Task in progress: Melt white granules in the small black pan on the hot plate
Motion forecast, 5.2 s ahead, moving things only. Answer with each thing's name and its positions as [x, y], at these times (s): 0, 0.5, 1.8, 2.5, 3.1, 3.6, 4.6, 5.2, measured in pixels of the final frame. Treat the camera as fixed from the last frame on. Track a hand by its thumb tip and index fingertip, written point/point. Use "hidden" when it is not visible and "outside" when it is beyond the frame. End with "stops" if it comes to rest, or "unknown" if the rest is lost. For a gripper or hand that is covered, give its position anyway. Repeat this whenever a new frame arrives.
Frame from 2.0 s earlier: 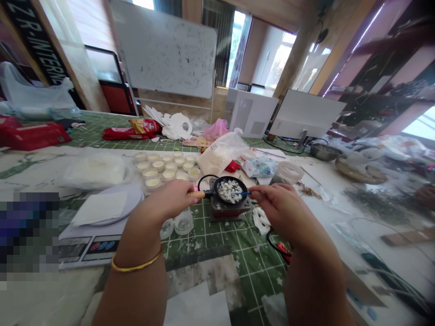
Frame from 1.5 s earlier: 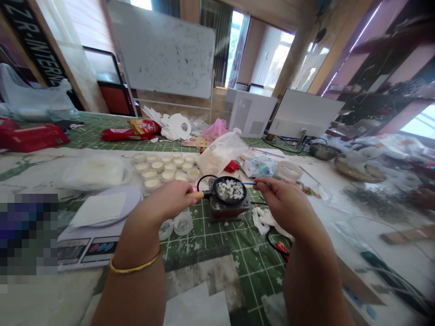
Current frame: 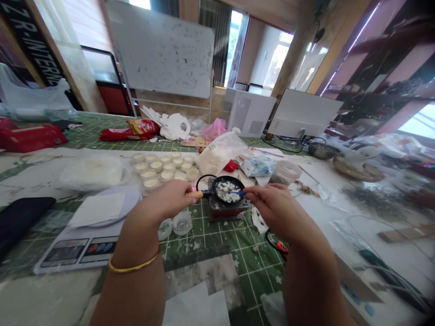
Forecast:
right hand: [252, 193]/[244, 194] [255, 190]/[248, 194] [248, 190]/[240, 188] [247, 188]/[239, 187] [244, 189]/[237, 187] [243, 193]/[235, 193] [250, 193]/[242, 193] [255, 191]/[246, 192]

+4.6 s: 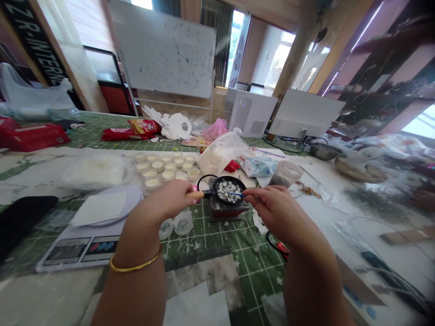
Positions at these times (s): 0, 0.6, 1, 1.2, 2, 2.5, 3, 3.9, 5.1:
thin blue stirring stick: [238, 194] [245, 190] [244, 191] [244, 190] [241, 187] [241, 185] [237, 188] [248, 189] [243, 190]

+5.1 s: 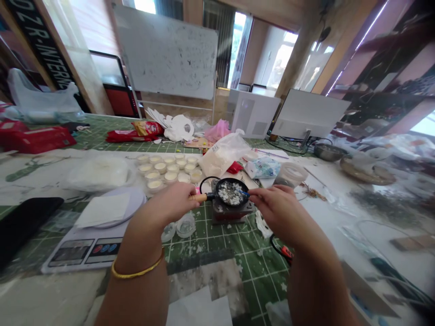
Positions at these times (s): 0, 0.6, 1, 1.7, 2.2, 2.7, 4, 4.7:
thin blue stirring stick: [246, 193] [248, 194] [242, 201] [239, 200] [245, 199] [240, 190] [245, 200] [236, 199]

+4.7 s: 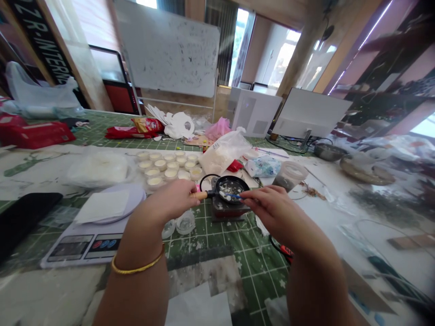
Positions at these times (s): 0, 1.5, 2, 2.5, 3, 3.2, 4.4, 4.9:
thin blue stirring stick: [237, 197] [239, 189] [240, 193] [247, 191] [244, 191] [242, 189] [240, 185] [237, 191]
right hand: [252, 198]/[243, 196] [251, 196]/[243, 190] [252, 197]/[244, 194] [258, 194]/[249, 191] [255, 193]/[247, 190] [252, 191]/[244, 187] [249, 191]/[241, 186] [248, 196]/[238, 192]

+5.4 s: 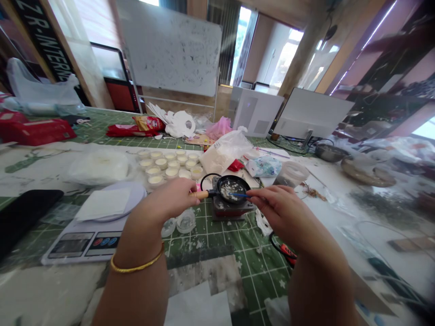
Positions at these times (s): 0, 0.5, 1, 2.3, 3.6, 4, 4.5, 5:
thin blue stirring stick: [241, 195] [238, 194] [240, 190] [256, 179] [277, 181] [275, 182] [277, 181] [261, 185]
left hand: [199, 201]/[193, 202] [199, 201]/[194, 202] [199, 201]/[194, 202] [204, 198]/[193, 201] stops
right hand: [254, 197]/[245, 194] [250, 196]/[241, 193] [251, 194]/[242, 190] [272, 173]/[274, 175] [282, 169]/[284, 176] [282, 170]/[284, 179] [289, 176]/[291, 177] [275, 175]/[276, 181]

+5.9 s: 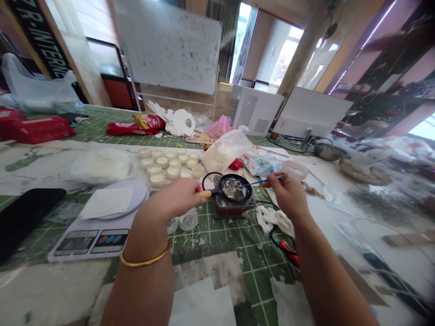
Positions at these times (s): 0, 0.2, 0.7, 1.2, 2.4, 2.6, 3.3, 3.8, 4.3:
thin blue stirring stick: [259, 182] [249, 185] [258, 181] [258, 185] [261, 180] [255, 185] [256, 182] [258, 186] [260, 190]

